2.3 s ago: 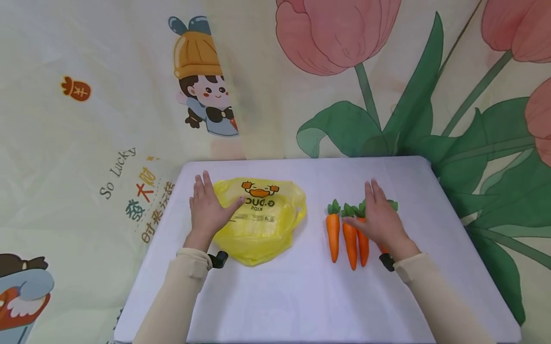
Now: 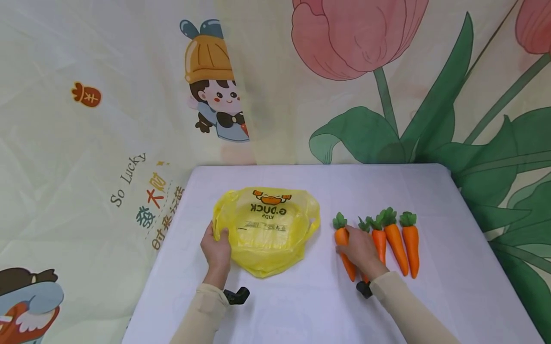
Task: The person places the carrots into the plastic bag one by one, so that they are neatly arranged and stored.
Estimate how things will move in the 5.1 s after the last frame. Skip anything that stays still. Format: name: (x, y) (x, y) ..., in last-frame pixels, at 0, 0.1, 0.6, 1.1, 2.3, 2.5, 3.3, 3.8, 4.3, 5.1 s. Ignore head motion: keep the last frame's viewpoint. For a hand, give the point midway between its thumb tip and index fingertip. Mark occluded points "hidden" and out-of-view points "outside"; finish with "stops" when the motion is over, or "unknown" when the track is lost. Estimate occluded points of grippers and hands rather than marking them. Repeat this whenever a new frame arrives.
orange toy carrot with green leaves: (344, 247) (344, 249) (333, 256) (299, 264) (236, 216) (236, 213) (241, 233) (250, 237) (253, 236) (243, 226)
right hand: (327, 235) (326, 236) (312, 245) (279, 255) (225, 205) (225, 201) (229, 222) (236, 230) (237, 230) (229, 218)

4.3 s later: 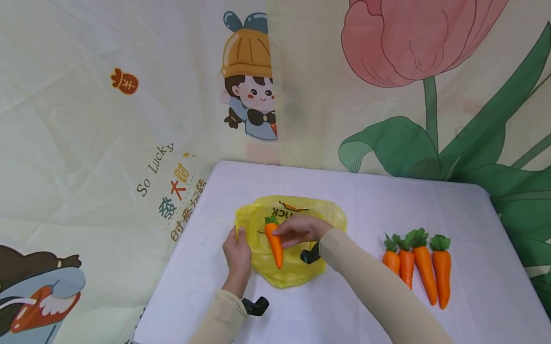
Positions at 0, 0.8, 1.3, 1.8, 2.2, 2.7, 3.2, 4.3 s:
orange toy carrot with green leaves: (275, 242) (264, 228) (264, 229) (264, 229) (270, 231) stops
right hand: (259, 233) (250, 219) (256, 218) (258, 218) (250, 217) (264, 248) (326, 255) (375, 254)

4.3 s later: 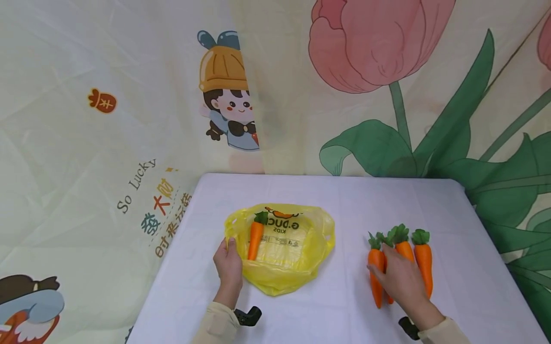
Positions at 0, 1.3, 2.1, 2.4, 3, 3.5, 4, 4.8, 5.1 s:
orange toy carrot with green leaves: (375, 269) (369, 269) (365, 270) (360, 270) (338, 271) (311, 272) (283, 263) (254, 231) (255, 223)
right hand: (360, 254) (350, 260) (349, 259) (341, 258) (316, 259) (290, 261) (263, 252) (240, 218) (243, 211)

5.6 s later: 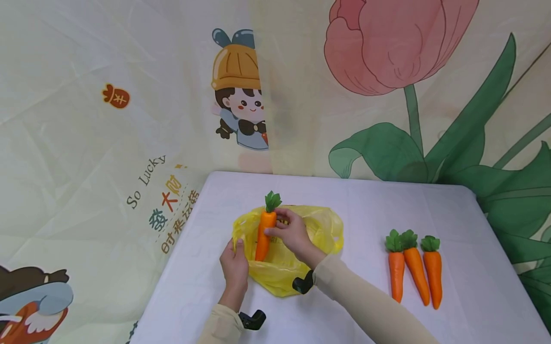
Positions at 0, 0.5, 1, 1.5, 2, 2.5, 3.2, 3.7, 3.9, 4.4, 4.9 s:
orange toy carrot with green leaves: (266, 230) (266, 237) (270, 240) (274, 239) stops
right hand: (256, 218) (254, 229) (257, 234) (262, 231) (264, 231) (264, 231) (260, 242) (277, 252) (292, 244) (335, 236) (368, 242)

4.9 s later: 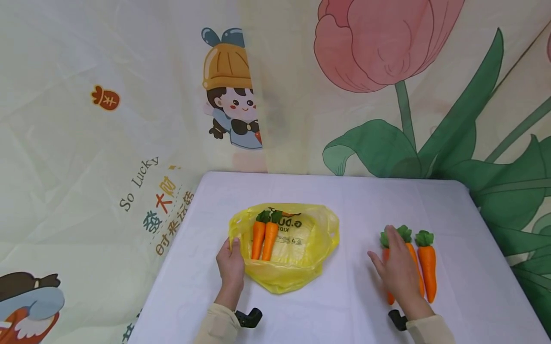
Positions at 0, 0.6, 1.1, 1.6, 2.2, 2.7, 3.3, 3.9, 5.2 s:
darker orange toy carrot with thin leaves: (387, 262) (390, 265) (391, 265) (393, 267) (385, 264) (360, 259) (331, 254) (304, 240) (277, 239)
right hand: (363, 238) (374, 248) (374, 251) (376, 255) (364, 251) (337, 244) (310, 238) (286, 226) (261, 230)

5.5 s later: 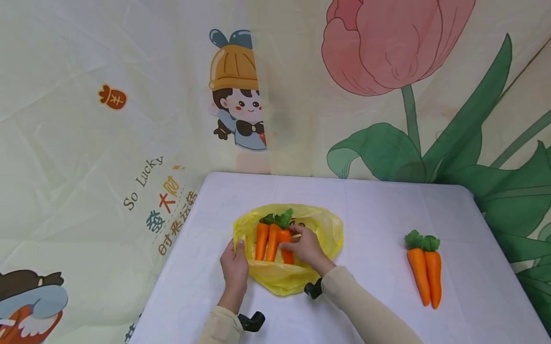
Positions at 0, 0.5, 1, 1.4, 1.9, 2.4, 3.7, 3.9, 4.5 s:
right hand: (269, 234) (274, 231) (275, 232) (276, 230) (281, 231) (306, 230) (401, 224) (404, 234) (399, 253)

